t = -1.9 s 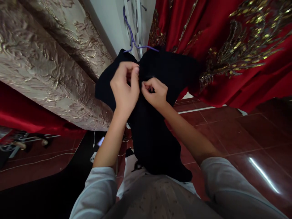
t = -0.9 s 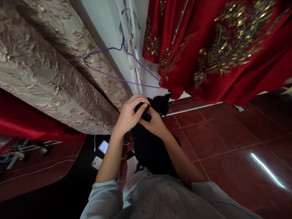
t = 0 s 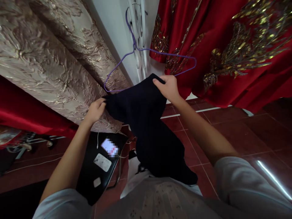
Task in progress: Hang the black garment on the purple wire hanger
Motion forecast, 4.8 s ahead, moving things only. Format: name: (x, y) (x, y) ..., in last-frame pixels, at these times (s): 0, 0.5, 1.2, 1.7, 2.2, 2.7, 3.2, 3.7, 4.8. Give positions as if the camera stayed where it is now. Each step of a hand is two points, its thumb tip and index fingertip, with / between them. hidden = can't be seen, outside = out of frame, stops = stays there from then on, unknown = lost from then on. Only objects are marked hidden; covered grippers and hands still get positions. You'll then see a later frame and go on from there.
black garment: (151, 125) (153, 114) (152, 113) (154, 103) (148, 134) (147, 138) (152, 110) (147, 109) (152, 107)
purple wire hanger: (139, 58) (138, 50) (134, 51) (135, 45) (115, 91) (131, 89) (147, 38) (149, 52) (149, 52)
left hand: (105, 102)/(108, 105) (119, 72)/(116, 71) (117, 65)/(116, 59) (115, 65)/(116, 71) (125, 78)/(125, 84) (138, 91)/(139, 86) (125, 97)/(120, 90) (131, 109)/(126, 103) (151, 123)/(152, 118)
right hand: (153, 80)/(161, 86) (182, 69)/(183, 62) unknown

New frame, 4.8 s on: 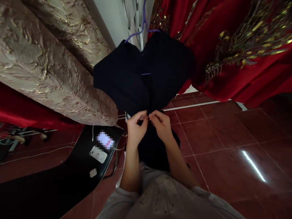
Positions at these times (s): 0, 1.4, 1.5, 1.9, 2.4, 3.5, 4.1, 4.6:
black garment: (148, 100) (153, 104) (149, 105) (151, 134) (154, 128) (155, 110) (154, 106) (154, 101)
purple wire hanger: (144, 32) (144, 32) (144, 32) (144, 32) (144, 32) (144, 26) (138, 25) (144, 25)
right hand: (150, 116)/(150, 122) (144, 94)/(144, 101) (153, 98)/(152, 105) (149, 105)/(155, 92) (147, 85)/(151, 86) (201, 63)/(219, 34) unknown

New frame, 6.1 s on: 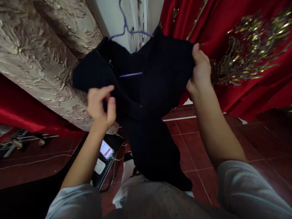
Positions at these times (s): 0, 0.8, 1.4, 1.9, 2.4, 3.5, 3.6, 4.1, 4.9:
black garment: (146, 113) (151, 112) (150, 114) (147, 114) (148, 114) (146, 145) (147, 146) (150, 138) (147, 132)
purple wire hanger: (127, 33) (139, 57) (139, 57) (139, 57) (139, 57) (139, 57) (139, 57) (139, 57) (144, 62)
left hand: (116, 100)/(114, 86) (145, 121)/(149, 118) (148, 123)/(150, 119) (145, 124)/(135, 112) (149, 111)/(142, 101) (137, 102)/(138, 103) (142, 104)/(144, 98) (135, 120)/(132, 121) (122, 78)/(122, 71)
right hand: (197, 39)/(177, 50) (149, 119)/(146, 127) (153, 119)/(151, 124) (143, 124)/(143, 128) (152, 60)/(150, 75) (134, 119)/(138, 107) (133, 114)/(133, 112) (143, 84)/(146, 90) (155, 91)/(155, 94)

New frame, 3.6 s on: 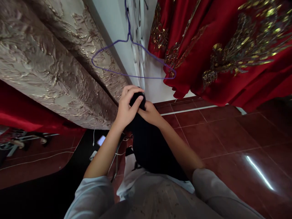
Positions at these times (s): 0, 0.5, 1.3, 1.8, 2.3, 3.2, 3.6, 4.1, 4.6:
black garment: (148, 140) (151, 132) (148, 126) (155, 109) (152, 108) (146, 137) (146, 109) (148, 116) (151, 105)
purple wire hanger: (131, 52) (131, 52) (142, 49) (135, 40) (137, 39) (129, 94) (155, 21) (149, 44) (149, 44)
left hand: (142, 96)/(143, 90) (135, 114)/(131, 115) (118, 69)/(118, 61) (115, 57)/(114, 55) (111, 57)/(107, 64) (142, 93)/(141, 84) (108, 92)/(120, 91) (126, 110)/(122, 107) (139, 118)/(135, 113)
right hand: (132, 108)/(132, 106) (142, 75)/(145, 82) (155, 83)/(155, 86) (198, 57)/(194, 64) (206, 54)/(181, 62) (145, 101)/(143, 80) (164, 73)/(181, 41) (160, 88)/(169, 74) (148, 115)/(154, 123)

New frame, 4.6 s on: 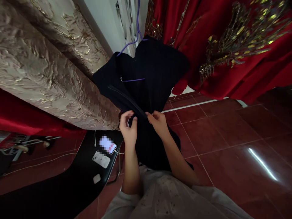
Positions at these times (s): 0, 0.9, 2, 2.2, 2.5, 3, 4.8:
black garment: (148, 103) (149, 111) (156, 135) (154, 136) (154, 125) (150, 126) (152, 103)
purple wire hanger: (138, 40) (138, 40) (138, 40) (138, 40) (138, 40) (138, 40) (137, 34)
left hand: (137, 117)/(133, 112) (143, 76)/(140, 65) (149, 95)/(149, 94) (148, 96)/(153, 97) (129, 112)/(126, 111) (116, 116)/(115, 120) (114, 59)/(110, 57)
right hand: (146, 113)/(152, 121) (147, 48)/(147, 69) (151, 114)/(152, 101) (144, 109)/(144, 109) (152, 90)/(155, 89) (151, 76)/(148, 69) (218, 27)/(201, 45)

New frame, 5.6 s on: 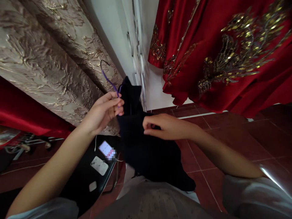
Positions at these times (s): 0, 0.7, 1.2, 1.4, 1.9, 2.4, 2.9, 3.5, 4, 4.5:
black garment: (146, 143) (145, 117) (148, 117) (147, 113) (145, 113) (147, 116) (146, 112) (148, 121) (150, 118) (148, 144)
purple wire hanger: (118, 93) (113, 58) (130, 64) stops
left hand: (123, 99)/(121, 98) (106, 99)/(108, 90) (133, 113)/(135, 111) (142, 118)/(134, 109) (145, 125)/(140, 121) (146, 126)/(147, 124) (151, 120)/(152, 121) (118, 76)/(115, 76) (128, 103)/(127, 105) (135, 105)/(141, 104)
right hand: (144, 132)/(147, 131) (177, 49)/(171, 56) (190, 84)/(197, 76) (157, 112)/(158, 118) (147, 123)/(147, 129) (146, 125)/(145, 131) (149, 60)/(144, 79) (140, 99)/(141, 106) (153, 117)/(152, 124) (137, 112)/(139, 116)

